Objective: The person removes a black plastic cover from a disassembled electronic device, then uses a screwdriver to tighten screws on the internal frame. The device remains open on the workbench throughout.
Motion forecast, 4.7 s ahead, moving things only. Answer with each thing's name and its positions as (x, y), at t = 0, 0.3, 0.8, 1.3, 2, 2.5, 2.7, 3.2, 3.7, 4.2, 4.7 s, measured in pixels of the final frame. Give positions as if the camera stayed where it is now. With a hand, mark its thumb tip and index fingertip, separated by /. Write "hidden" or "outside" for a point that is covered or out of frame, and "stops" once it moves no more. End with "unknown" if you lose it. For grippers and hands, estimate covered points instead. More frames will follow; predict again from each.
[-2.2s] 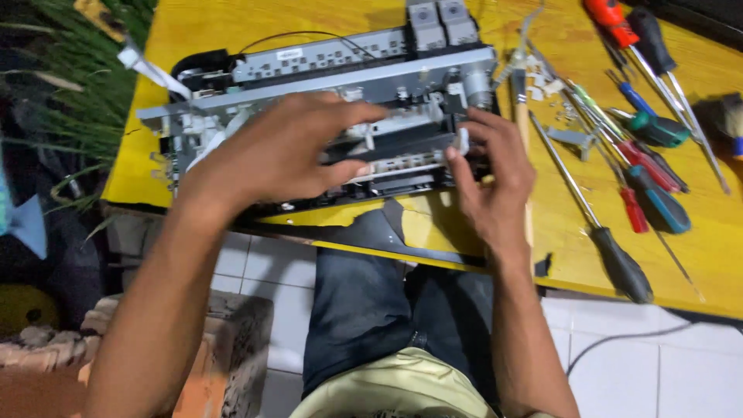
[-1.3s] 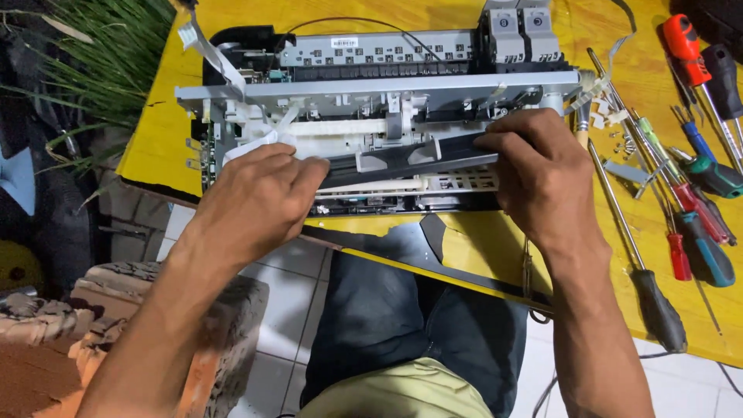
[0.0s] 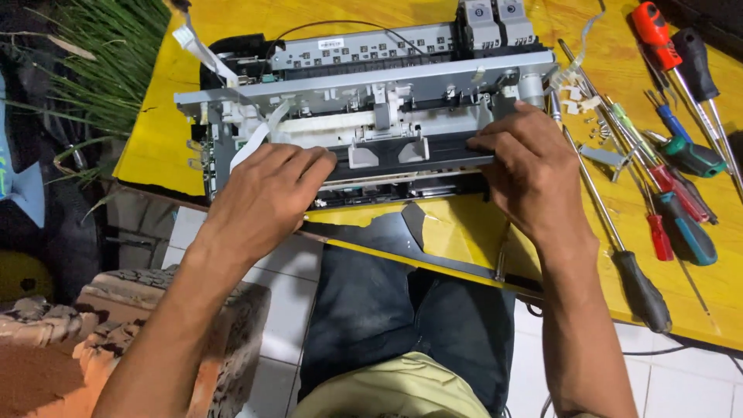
left hand: (282, 183)/(325, 162) (295, 175)/(323, 166) (297, 186)/(313, 161) (303, 173)/(323, 173) (316, 178)/(315, 180) (330, 183)/(304, 183) (296, 169)/(303, 186) (296, 177)/(319, 171) (332, 163)/(344, 146) (315, 181)/(333, 156) (315, 177)/(336, 160)
right hand: (490, 153)/(472, 140) (483, 158)/(476, 145) (480, 133)/(477, 127) (472, 140)/(472, 126) (479, 143)/(477, 136) (475, 149)/(472, 129) (481, 138)/(474, 118) (499, 127)/(472, 124) (485, 148)/(468, 147) (481, 139)/(481, 129) (478, 143)/(475, 130)

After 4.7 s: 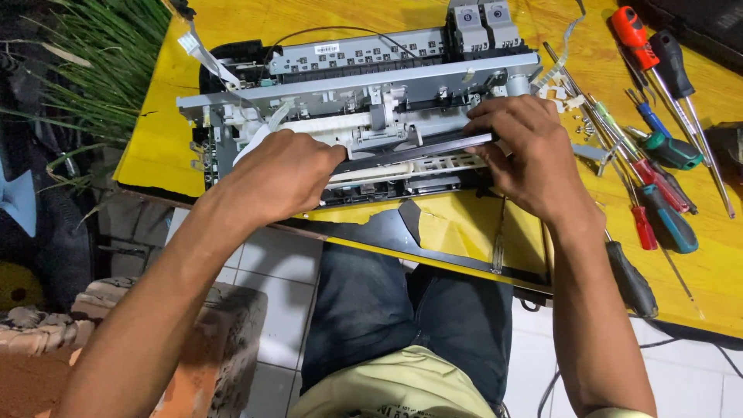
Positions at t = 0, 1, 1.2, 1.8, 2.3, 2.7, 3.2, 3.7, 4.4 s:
left hand: (314, 176)/(333, 160) (310, 179)/(336, 154) (309, 180)/(336, 156) (315, 175)/(333, 159) (326, 167)/(340, 149) (301, 163)/(327, 160) (318, 180)/(337, 156) stops
right hand: (468, 141)/(466, 129) (481, 133)/(473, 130) (480, 132)/(473, 131) (481, 125)/(475, 129) (493, 134)/(470, 136) (434, 180)/(435, 179) (416, 172)/(408, 179) (404, 168)/(394, 176) (404, 169)/(397, 159)

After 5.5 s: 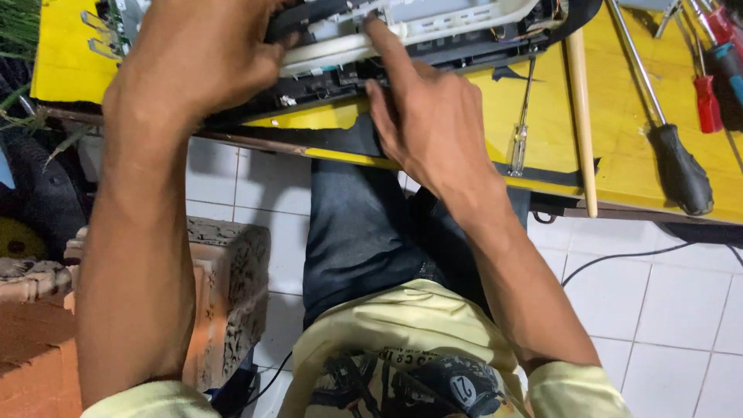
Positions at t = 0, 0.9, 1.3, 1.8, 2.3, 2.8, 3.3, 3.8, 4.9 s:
black plastic paper tray cover with grey guides: (337, 9) (356, 6) (360, 6) (359, 1) (360, 1) (363, 11) (347, 9) (350, 5) (394, 4)
left hand: (274, 43)/(268, 14) (267, 44)/(272, 38) (279, 50)/(301, 20) (271, 40)/(297, 7) (271, 39)/(299, 7) (275, 41)/(297, 27) (241, 78)/(230, 6) (233, 64)/(212, 10) (222, 150)/(166, 108)
right hand: (375, 82)/(372, 24) (381, 85)/(370, 21) (373, 99)/(364, 34) (385, 97)/(375, 43) (391, 96)/(375, 40) (482, 3)/outside outside outside (546, 16)/outside

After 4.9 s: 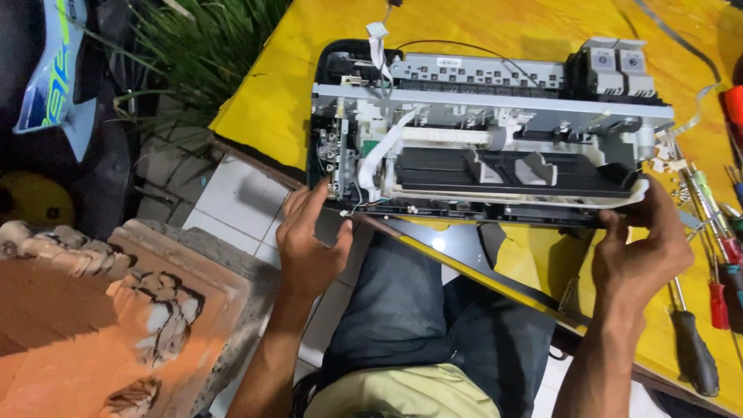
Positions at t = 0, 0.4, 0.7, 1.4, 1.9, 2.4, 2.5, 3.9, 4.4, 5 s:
left hand: (346, 218)/(325, 179) (363, 211)/(337, 208) (355, 216)/(351, 220) (300, 134)/(304, 135) (425, 255)/(419, 253) (554, 253)/(562, 246) (591, 245)/(598, 239) (674, 132)/(674, 112) (667, 144)/(665, 127) (662, 166)/(638, 152)
right hand: (608, 206)/(647, 176) (627, 217)/(670, 187) (624, 236)/(650, 209) (609, 270)/(623, 245) (555, 290)/(561, 267) (575, 295)/(577, 278) (608, 288)/(610, 274) (646, 145)/(649, 165) (736, 136)/(688, 148) (671, 193)/(674, 185)

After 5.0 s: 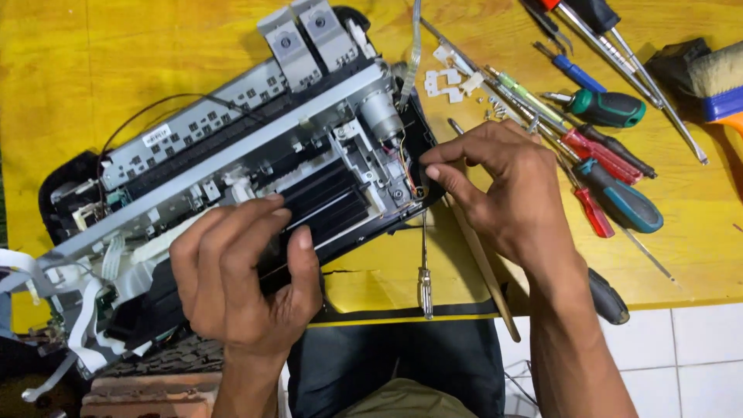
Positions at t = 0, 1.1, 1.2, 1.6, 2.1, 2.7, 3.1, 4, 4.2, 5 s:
small strip of yellowish tape: hidden hidden hidden hidden hidden hidden hidden (404, 228) (398, 229) (583, 199)
left hand: (298, 233)/(283, 216) (290, 240)/(281, 230) (291, 239)/(282, 228) (286, 238)/(279, 229) (277, 243)/(275, 234) (282, 247)/(277, 235) (305, 252)/(301, 249) (355, 241)/(356, 230) (356, 238)/(356, 230) (371, 304)/(383, 296)
right hand: (424, 173)/(427, 159) (449, 209)/(425, 177) (444, 214)/(421, 182) (432, 178)/(417, 179) (429, 185)/(440, 175) (434, 203)/(444, 197) (395, 254)/(386, 252) (415, 235)/(414, 234) (397, 246)/(399, 243) (600, 224)/(585, 190)

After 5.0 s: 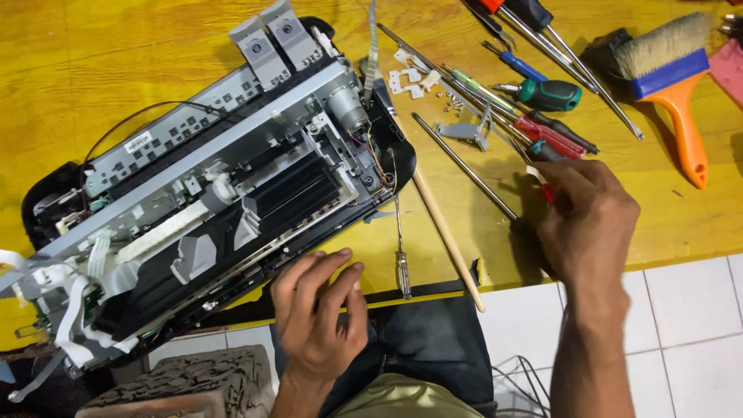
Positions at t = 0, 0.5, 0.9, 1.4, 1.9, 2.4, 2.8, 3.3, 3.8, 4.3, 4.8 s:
small strip of yellowish tape: (535, 174) hidden hidden hidden (518, 190) stops
left hand: (346, 274)/(357, 266) (337, 236)/(336, 209) (335, 236)/(334, 212) (337, 239)/(333, 211) (336, 240)/(333, 212) (336, 242)/(332, 212) (340, 243)/(337, 215) (371, 215)/(369, 195) (373, 205)/(373, 200) stops
right hand: (550, 194)/(534, 165) (400, 175)/(401, 158) (379, 172)/(385, 172) (388, 197)/(390, 172) (384, 191)/(388, 171) (387, 181)/(390, 168) (378, 192)/(377, 178) (383, 191)/(375, 174) (422, 192)/(414, 182) (393, 213)/(388, 201) (393, 204)/(389, 191)

